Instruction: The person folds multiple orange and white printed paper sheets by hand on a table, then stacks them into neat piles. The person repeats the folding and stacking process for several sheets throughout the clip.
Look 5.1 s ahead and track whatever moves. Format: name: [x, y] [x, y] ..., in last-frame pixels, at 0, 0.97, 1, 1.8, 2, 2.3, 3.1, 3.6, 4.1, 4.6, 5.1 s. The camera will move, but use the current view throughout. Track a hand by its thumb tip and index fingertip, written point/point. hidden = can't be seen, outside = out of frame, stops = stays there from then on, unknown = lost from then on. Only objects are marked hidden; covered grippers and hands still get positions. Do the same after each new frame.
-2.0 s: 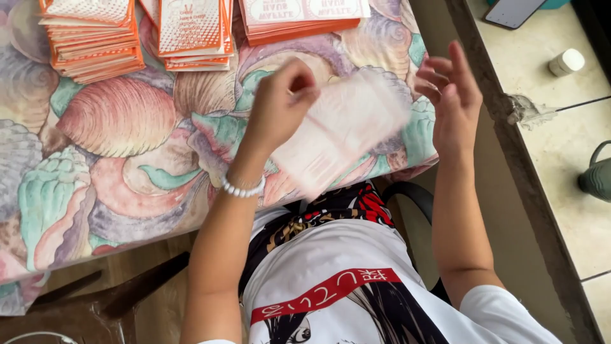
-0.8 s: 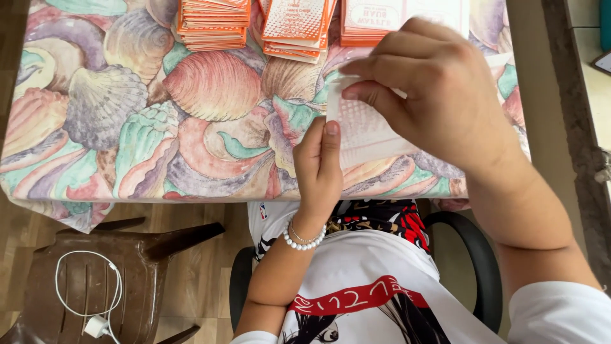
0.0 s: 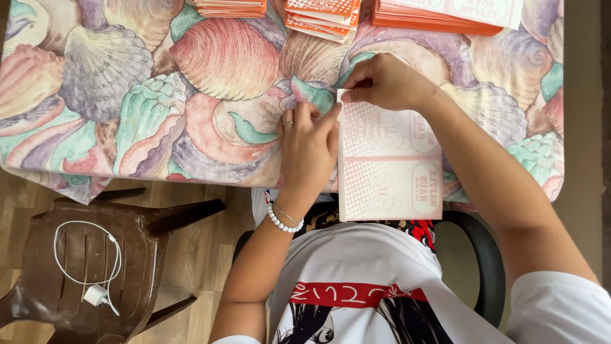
left hand: [332, 124]/[340, 106] [342, 129]/[345, 100] [342, 129]/[345, 100] [343, 132]/[336, 103] [343, 132]/[336, 103] [344, 133]/[339, 103] [345, 133]/[338, 102] [343, 135]/[335, 104] [341, 136]/[347, 112] [341, 141]/[353, 94] [338, 135]/[346, 103]
right hand: [343, 98]/[344, 95] [348, 98]/[342, 97] [348, 99]/[341, 97] [348, 104]/[353, 107] [346, 98]/[343, 102] [346, 95]/[343, 96] [348, 103]/[346, 105] [359, 100]/[365, 103] [356, 102]/[373, 108] [376, 108]/[379, 118] [403, 108]/[402, 107]

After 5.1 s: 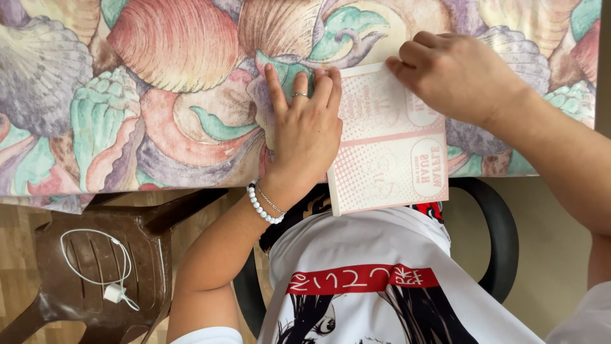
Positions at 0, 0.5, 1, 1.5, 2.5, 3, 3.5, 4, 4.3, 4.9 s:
orange and white printed paper sheet: [387, 138] [381, 138] [378, 135] [376, 134] [374, 133] [373, 133] [371, 137] [390, 148] [414, 143] [429, 123]
left hand: [328, 110]/[333, 70] [332, 98]/[340, 87] [348, 87]/[350, 79] [344, 92]/[370, 58] [354, 92]/[379, 55] [351, 88]/[378, 55] [343, 85]/[377, 62] [361, 99]/[359, 79] [386, 100]/[404, 59] [345, 133]/[350, 120]
right hand: [404, 67]/[402, 65] [400, 64]/[409, 76] [409, 60]/[397, 53] [414, 62]/[408, 61] [401, 65]/[425, 61] [445, 49]/[395, 44] [478, 57]/[434, 56] [447, 111]/[473, 65] [440, 129]/[488, 42] [456, 107]/[485, 73]

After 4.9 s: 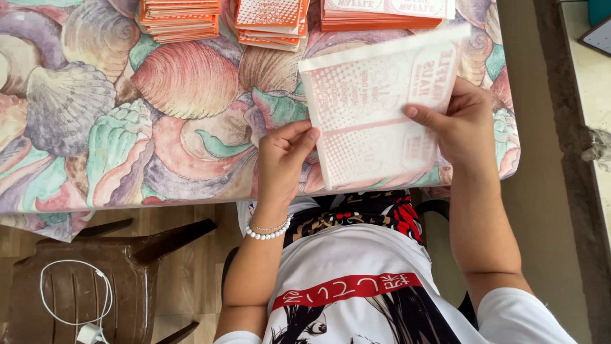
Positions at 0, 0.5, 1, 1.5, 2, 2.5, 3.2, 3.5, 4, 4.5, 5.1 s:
orange and white printed paper sheet: [380, 122] [374, 127] [353, 139] [352, 131] [347, 122] [343, 123] [344, 126] [345, 125] [343, 126] [337, 127] [336, 128]
left hand: [318, 132]/[321, 123] [314, 135]/[315, 128] [296, 128]/[310, 123] [293, 147]/[307, 132] [302, 148]/[309, 139] [312, 164]/[306, 141] [316, 162]/[305, 136] [319, 164]/[308, 141] [311, 164]/[301, 146] [304, 164]/[295, 150] [304, 166]/[294, 149]
right hand: [398, 110]/[415, 87] [414, 123]/[421, 110] [380, 148]/[375, 112] [369, 147]/[347, 128] [345, 144]/[338, 140] [341, 152]/[337, 142] [354, 150]/[354, 149] [353, 150]/[353, 148] [337, 141]/[330, 126] [332, 119]/[329, 99] [376, 142]/[369, 129]

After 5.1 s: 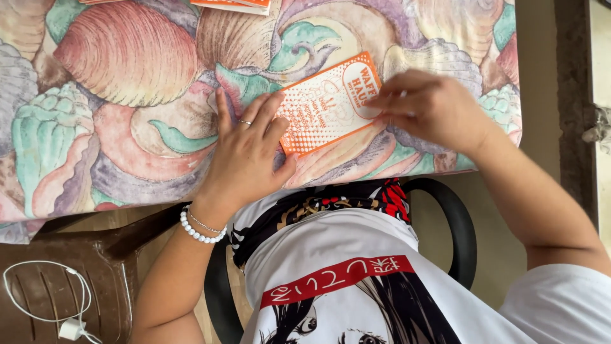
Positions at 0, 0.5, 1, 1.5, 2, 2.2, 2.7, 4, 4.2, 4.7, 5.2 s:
orange and white printed paper sheet: [330, 105] [332, 106] [329, 109] [334, 105] [333, 100] [324, 100] outside outside stops
orange and white printed paper sheet: hidden hidden outside outside outside outside outside outside outside outside [350, 56]
left hand: [295, 152]/[282, 132] [296, 156]/[284, 130] [299, 160]/[293, 117] [297, 133]/[281, 118] [293, 115]/[283, 86] [283, 93]/[282, 85] outside outside outside outside outside/[305, 7]
right hand: [376, 120]/[369, 105] [388, 124]/[375, 122] [298, 111]/[285, 80] [372, 68]/[370, 53] [339, 67]/[339, 34] outside outside outside outside outside [351, 138]/[324, 137]

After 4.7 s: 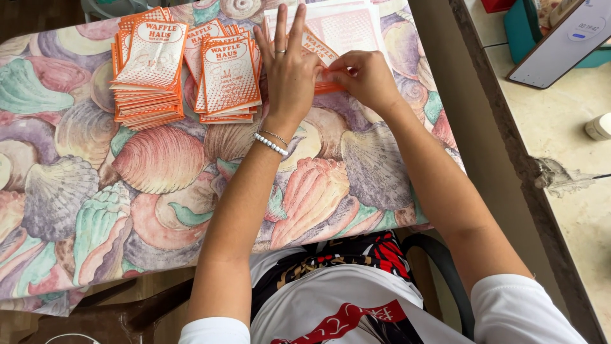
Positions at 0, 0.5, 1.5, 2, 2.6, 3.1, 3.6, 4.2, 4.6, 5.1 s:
orange and white printed paper sheet: [329, 46] [300, 152] [314, 144] [314, 149] [313, 147] [319, 148] [321, 146] [322, 145] [315, 147] [306, 158]
left hand: [322, 63]/[317, 72] [213, 111]/[274, 121] [262, 156]/[260, 154] [250, 155]/[251, 154] [245, 159]/[254, 150] [248, 161]/[257, 153] [252, 160]/[259, 153] [253, 160]/[262, 154] [252, 160]/[262, 157] [255, 167]/[264, 165]
right hand: [326, 74]/[325, 73] [316, 206]/[291, 208] [344, 148]/[362, 127] [347, 150]/[370, 112] [346, 151]/[372, 108] [350, 149]/[368, 122] [351, 146]/[366, 136] [356, 140]/[368, 131] [369, 137]/[415, 98] [309, 127]/[311, 130]

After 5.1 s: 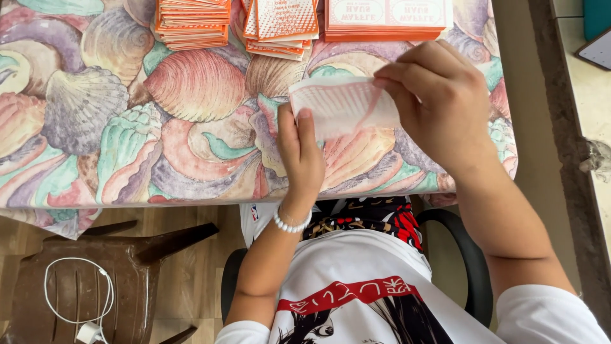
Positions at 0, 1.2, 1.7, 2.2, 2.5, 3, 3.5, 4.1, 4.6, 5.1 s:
orange and white printed paper sheet: [368, 107] [374, 149] [375, 147] [370, 148] [371, 147] [373, 149] [372, 146] [368, 152] stops
left hand: [303, 111]/[311, 112] [311, 105]/[316, 109] [310, 108]/[319, 109] [305, 114]/[302, 129] [307, 113]/[304, 125] [316, 116]/[308, 128] [321, 128]/[334, 99] [325, 131]/[337, 105] [343, 126]/[344, 124] [353, 121]/[364, 99]
right hand: [381, 69]/[381, 74] [361, 99]/[357, 96] [368, 105]/[351, 103] [355, 111]/[345, 108] [358, 113]/[340, 111] [354, 115]/[340, 110] [348, 112]/[348, 110] [376, 107]/[380, 109] [391, 102]/[389, 104] [398, 103]/[399, 106]

